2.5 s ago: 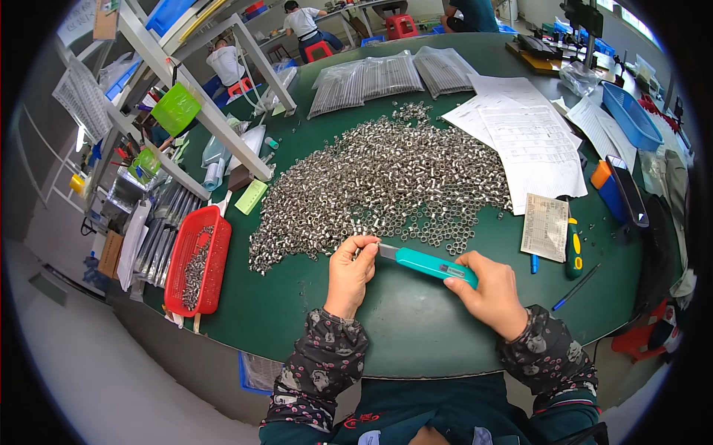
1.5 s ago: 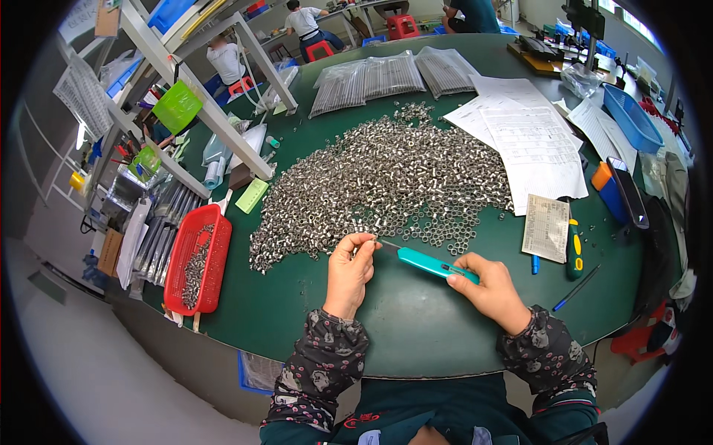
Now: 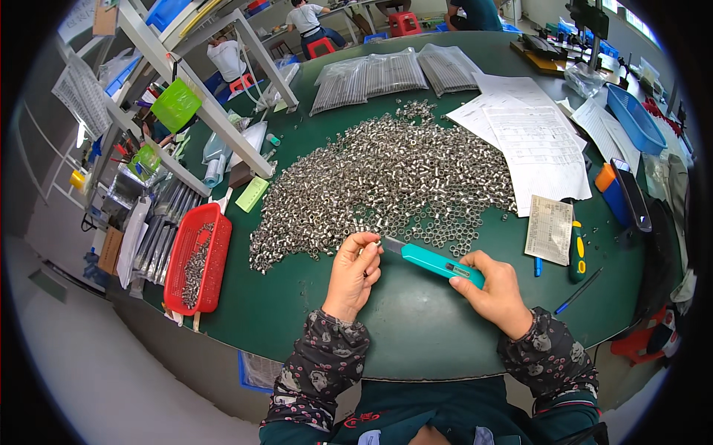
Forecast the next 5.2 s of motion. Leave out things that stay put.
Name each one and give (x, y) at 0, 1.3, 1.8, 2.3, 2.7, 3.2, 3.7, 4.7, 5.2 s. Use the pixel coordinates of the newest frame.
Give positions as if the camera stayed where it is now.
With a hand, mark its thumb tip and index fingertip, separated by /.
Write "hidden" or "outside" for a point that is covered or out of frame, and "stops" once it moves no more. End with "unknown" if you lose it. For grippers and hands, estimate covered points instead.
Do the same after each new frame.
teal utility knife: (437, 263) (434, 267) (436, 267) (432, 268) (436, 268) (450, 242) (454, 239) (433, 268) (431, 272)
left hand: (370, 243)/(374, 238) (375, 247)/(380, 243) (372, 243)/(379, 239) (372, 243)/(380, 245) (370, 241)/(379, 247) (368, 240)/(380, 253) (401, 243)/(396, 241) (364, 241)/(372, 237) (370, 245)/(378, 243)
right hand: (454, 281)/(463, 269) (451, 285)/(460, 279) (452, 283)/(461, 274) (452, 284)/(462, 271) (452, 285)/(461, 275) (463, 269)/(474, 255) (468, 263)/(478, 250) (449, 286)/(458, 276) (448, 286)/(455, 279)

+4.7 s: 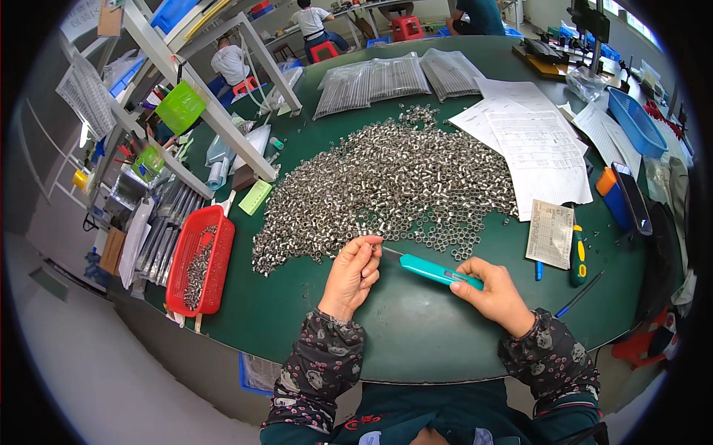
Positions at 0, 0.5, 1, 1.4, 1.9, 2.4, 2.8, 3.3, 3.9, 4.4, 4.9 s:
teal utility knife: (436, 271) (433, 275) (432, 275) (433, 274) (433, 274) (433, 276) (438, 279) (449, 261) (437, 271) (435, 276) (437, 270)
small metal ring: (379, 245) (381, 252) (379, 255) (379, 255) (379, 258) (379, 262) (381, 275) (378, 261) (380, 249) (382, 256) (381, 258)
left hand: (367, 244)/(375, 241) (373, 248)/(381, 247) (370, 247)/(379, 251) (371, 244)/(381, 251) (371, 244)/(381, 256) (370, 244)/(379, 261) (380, 256)/(380, 276) (374, 249)/(382, 264) (372, 251)/(376, 244) (375, 255)/(380, 249) (375, 255)/(383, 252)
right hand: (451, 290)/(460, 280) (450, 290)/(457, 283) (451, 290)/(460, 280) (452, 288)/(462, 276) (453, 290)/(463, 275) (454, 290)/(465, 276) (462, 289)/(472, 271) (471, 280)/(481, 262) (455, 287)/(464, 278) (454, 289)/(458, 287) (460, 284)/(470, 269)

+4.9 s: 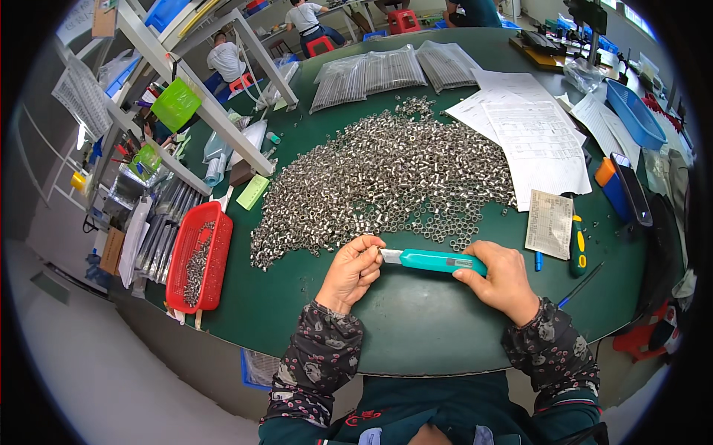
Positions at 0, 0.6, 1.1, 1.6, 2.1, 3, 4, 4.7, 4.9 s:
small metal ring: (379, 250) (371, 238) (373, 237) (378, 240) (380, 251) (373, 243) (381, 243) stops
left hand: (372, 247)/(380, 244) (364, 240)/(372, 235) (362, 236)/(374, 233) (368, 238)/(377, 237) (374, 242)/(380, 247) (366, 238)/(375, 242) (378, 245)/(382, 240) stops
right hand: (458, 275)/(468, 259) (464, 272)/(474, 256) (456, 277)/(466, 260) (452, 281)/(456, 266) (454, 281)/(459, 264) (457, 276)/(464, 254) (453, 282)/(456, 268) stops

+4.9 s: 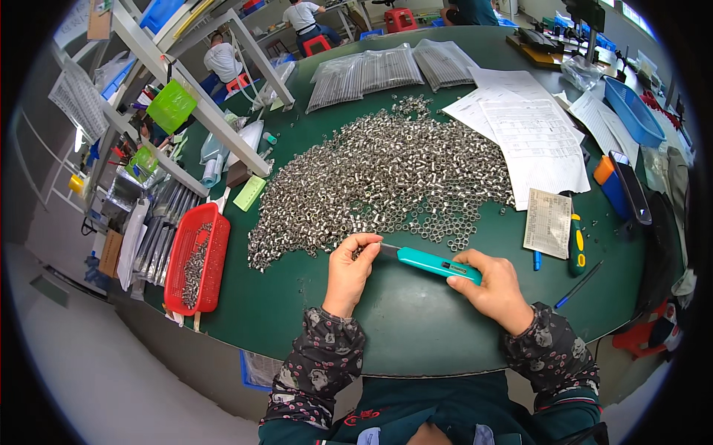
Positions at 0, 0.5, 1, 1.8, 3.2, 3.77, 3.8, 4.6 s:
teal utility knife: (433, 264) (431, 265) (430, 265) (428, 266) (444, 240) (435, 254) stops
left hand: (376, 245)/(378, 239) (370, 241)/(374, 234) (363, 238)/(370, 238) (368, 238)/(372, 252) (390, 234)/(383, 231) (367, 239)/(372, 236) stops

